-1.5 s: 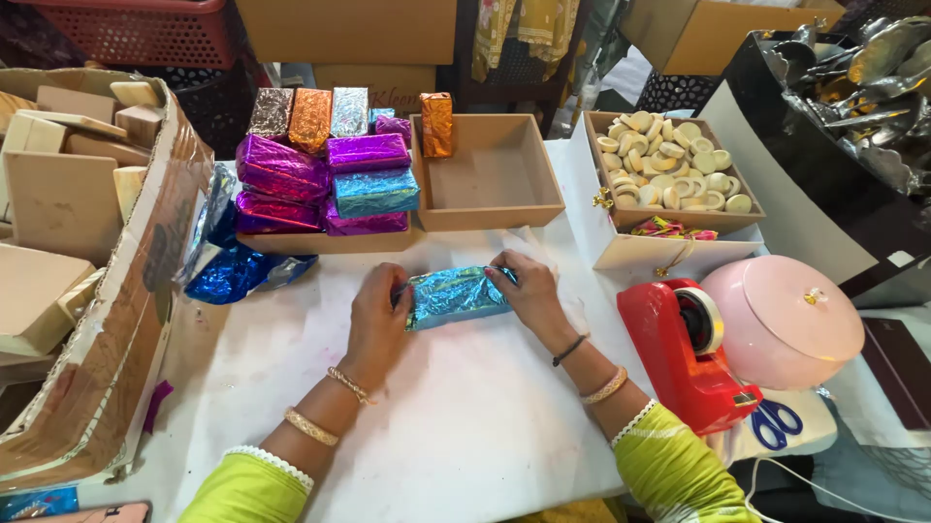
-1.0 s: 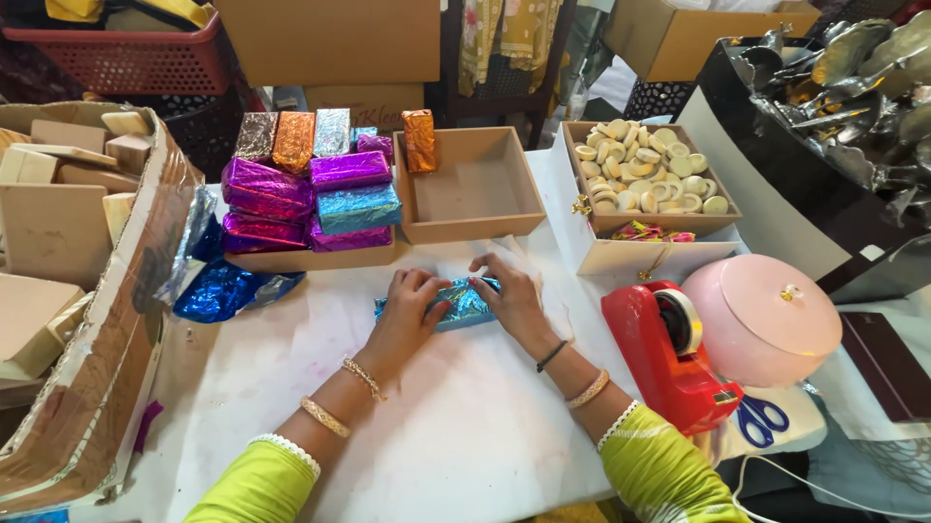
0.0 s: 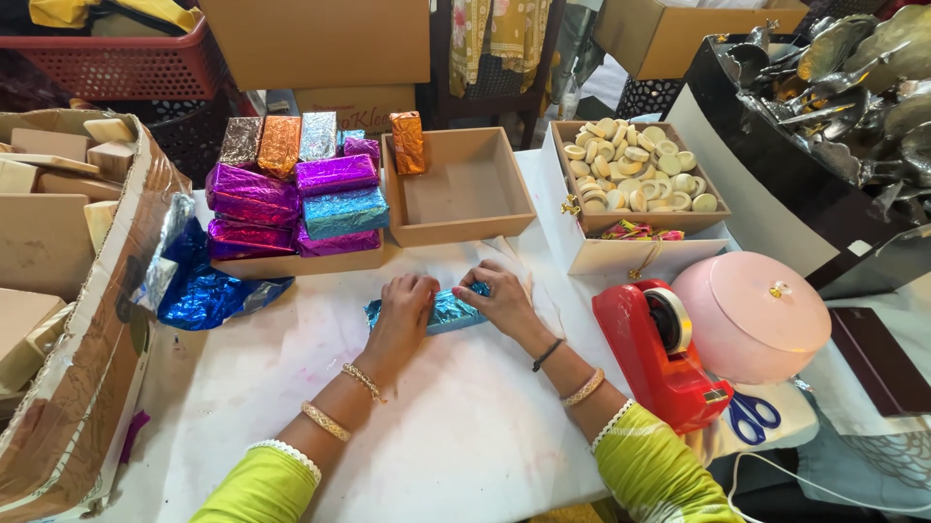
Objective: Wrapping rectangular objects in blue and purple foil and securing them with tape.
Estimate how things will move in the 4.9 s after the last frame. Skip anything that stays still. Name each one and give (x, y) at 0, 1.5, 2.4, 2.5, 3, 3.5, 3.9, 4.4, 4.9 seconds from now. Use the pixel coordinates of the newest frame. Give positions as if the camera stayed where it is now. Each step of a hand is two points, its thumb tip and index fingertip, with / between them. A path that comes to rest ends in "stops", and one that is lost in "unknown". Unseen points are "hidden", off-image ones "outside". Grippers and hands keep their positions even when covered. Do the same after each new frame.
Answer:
light blue foil-wrapped block: (438, 309) (436, 311) (414, 318) (413, 317) (412, 319) (420, 315) (415, 314) (423, 314) (426, 313)
left hand: (428, 302)/(437, 291) (431, 308)/(453, 292) (392, 311)/(388, 296) (389, 305)/(384, 297) (386, 305)/(381, 308) (395, 311)/(396, 289) (449, 342)/(440, 298) (450, 351)/(440, 303) (443, 352)/(440, 305)
right hand: (455, 291)/(464, 288) (460, 296)/(456, 283) (446, 301)/(441, 293) (447, 300)/(441, 292) (446, 300)/(441, 292) (448, 301)/(442, 293) (458, 295)/(450, 274) (470, 287)/(472, 258) (703, 353)/(711, 346)

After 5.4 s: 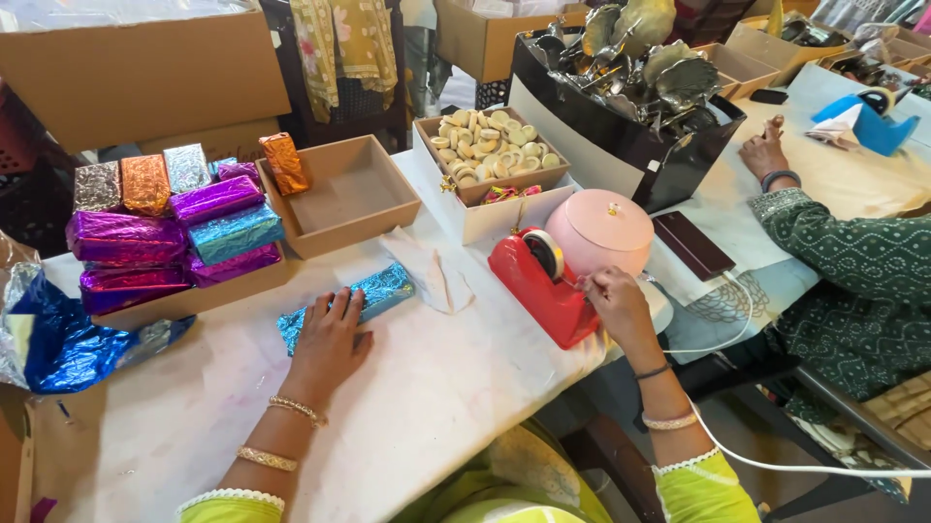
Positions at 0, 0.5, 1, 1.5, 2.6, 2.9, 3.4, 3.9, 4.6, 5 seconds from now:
piece of clear tape: hidden hidden (580, 276) (594, 291) (603, 302) (591, 341) (402, 279) (370, 280) stops
right hand: (585, 282)/(584, 283) (589, 277)/(592, 279) (585, 281)/(587, 279) (593, 289)/(598, 280) (606, 308)/(609, 305) (586, 346)/(590, 347) (403, 280)/(409, 276) (374, 281)/(376, 276) (373, 278)/(375, 276) (370, 286)/(370, 276)

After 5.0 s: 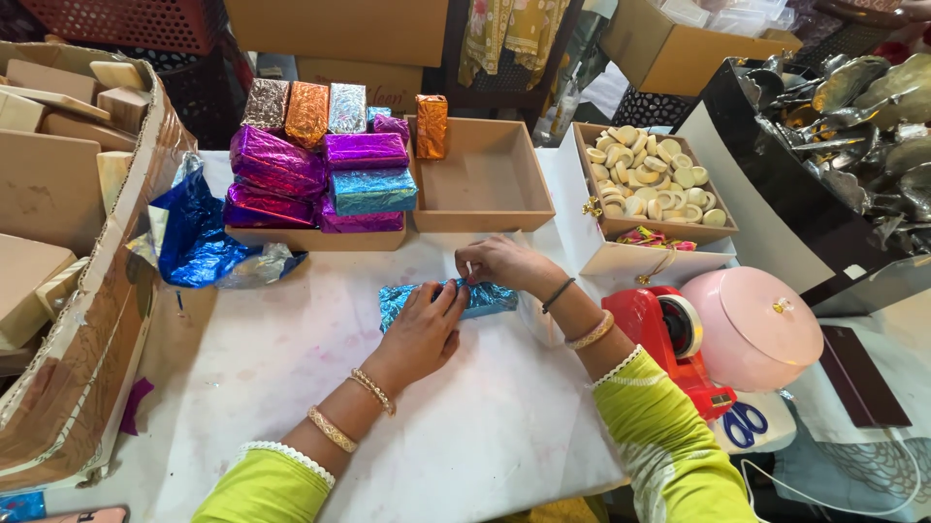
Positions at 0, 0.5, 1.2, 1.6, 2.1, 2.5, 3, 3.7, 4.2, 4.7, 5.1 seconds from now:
light blue foil-wrapped block: (447, 302) (448, 301) (448, 300) (454, 295) (465, 297) (459, 297) (474, 228) (474, 265) (467, 271) stops
left hand: (454, 332)/(462, 288) (453, 330)/(463, 288) (454, 331)/(462, 287) (458, 327)/(465, 280) (464, 310)/(467, 264) (472, 329)/(457, 288) (483, 253)/(455, 216) (483, 253)/(466, 227) (459, 250)/(455, 241) (464, 245)/(459, 236) (459, 242)/(454, 237)
right hand: (468, 283)/(470, 273) (470, 280)/(467, 276) (475, 263)/(469, 260) (483, 242)/(481, 237) (479, 247)/(482, 246) (484, 238)/(485, 238) (473, 242)/(483, 212) (484, 273)/(474, 226) (474, 254)/(475, 228) (475, 244)/(486, 219) (473, 252)/(481, 222)

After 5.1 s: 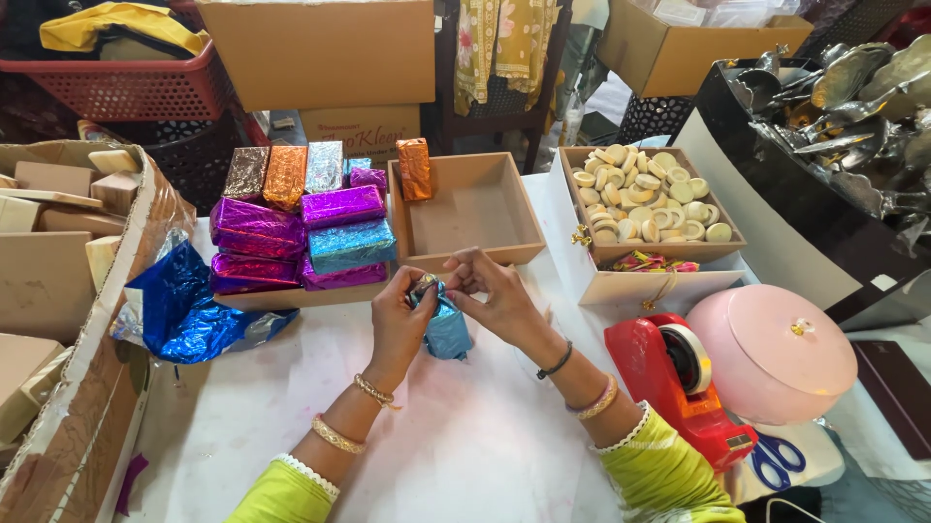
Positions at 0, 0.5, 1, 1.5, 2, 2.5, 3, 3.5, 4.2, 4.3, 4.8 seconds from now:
left hand: (436, 286)/(431, 281) (435, 292)/(429, 283) (442, 297)/(435, 290) (449, 306)/(448, 292) (456, 311)/(456, 299) (457, 309)/(455, 296) (456, 308)/(453, 290) (456, 306)/(451, 283) stops
right hand: (447, 298)/(452, 266) (452, 299)/(447, 263) (456, 297)/(446, 262) (458, 296)/(443, 270) (460, 297)/(451, 289) (456, 294)/(456, 288) (459, 296)/(459, 288) (463, 295)/(462, 281) (464, 299)/(457, 275) stops

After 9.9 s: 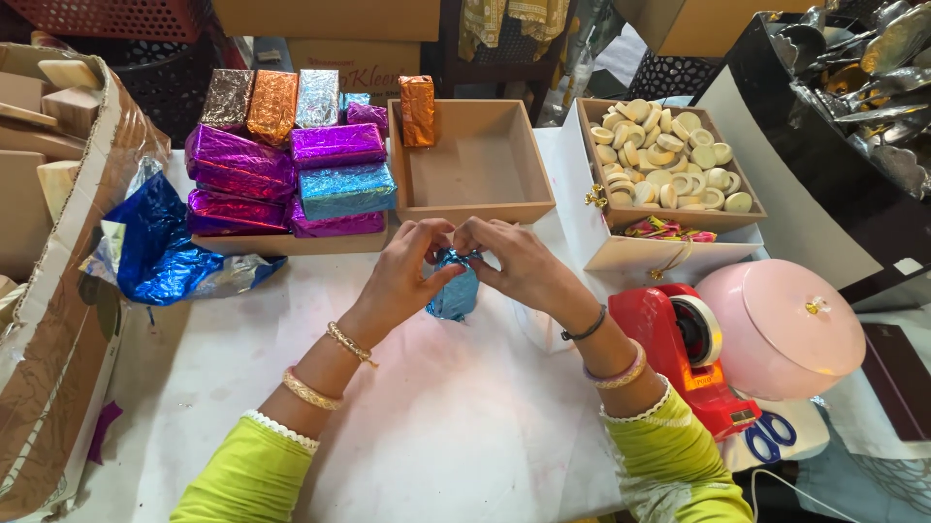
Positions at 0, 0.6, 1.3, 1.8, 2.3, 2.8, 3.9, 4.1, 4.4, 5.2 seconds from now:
left hand: (464, 270)/(450, 227) (453, 276)/(450, 236) (453, 278)/(453, 259) (455, 278)/(454, 255) (456, 277)/(459, 254) (453, 274)/(453, 251) (457, 274)/(461, 261) stops
right hand: (470, 266)/(466, 242) (476, 252)/(473, 233) (469, 252)/(467, 236) (471, 263)/(459, 233) (471, 264)/(458, 235) (460, 286)/(448, 253) (753, 388)/(749, 373) (739, 383)/(732, 376) (735, 387)/(739, 383) (741, 388)/(744, 388)

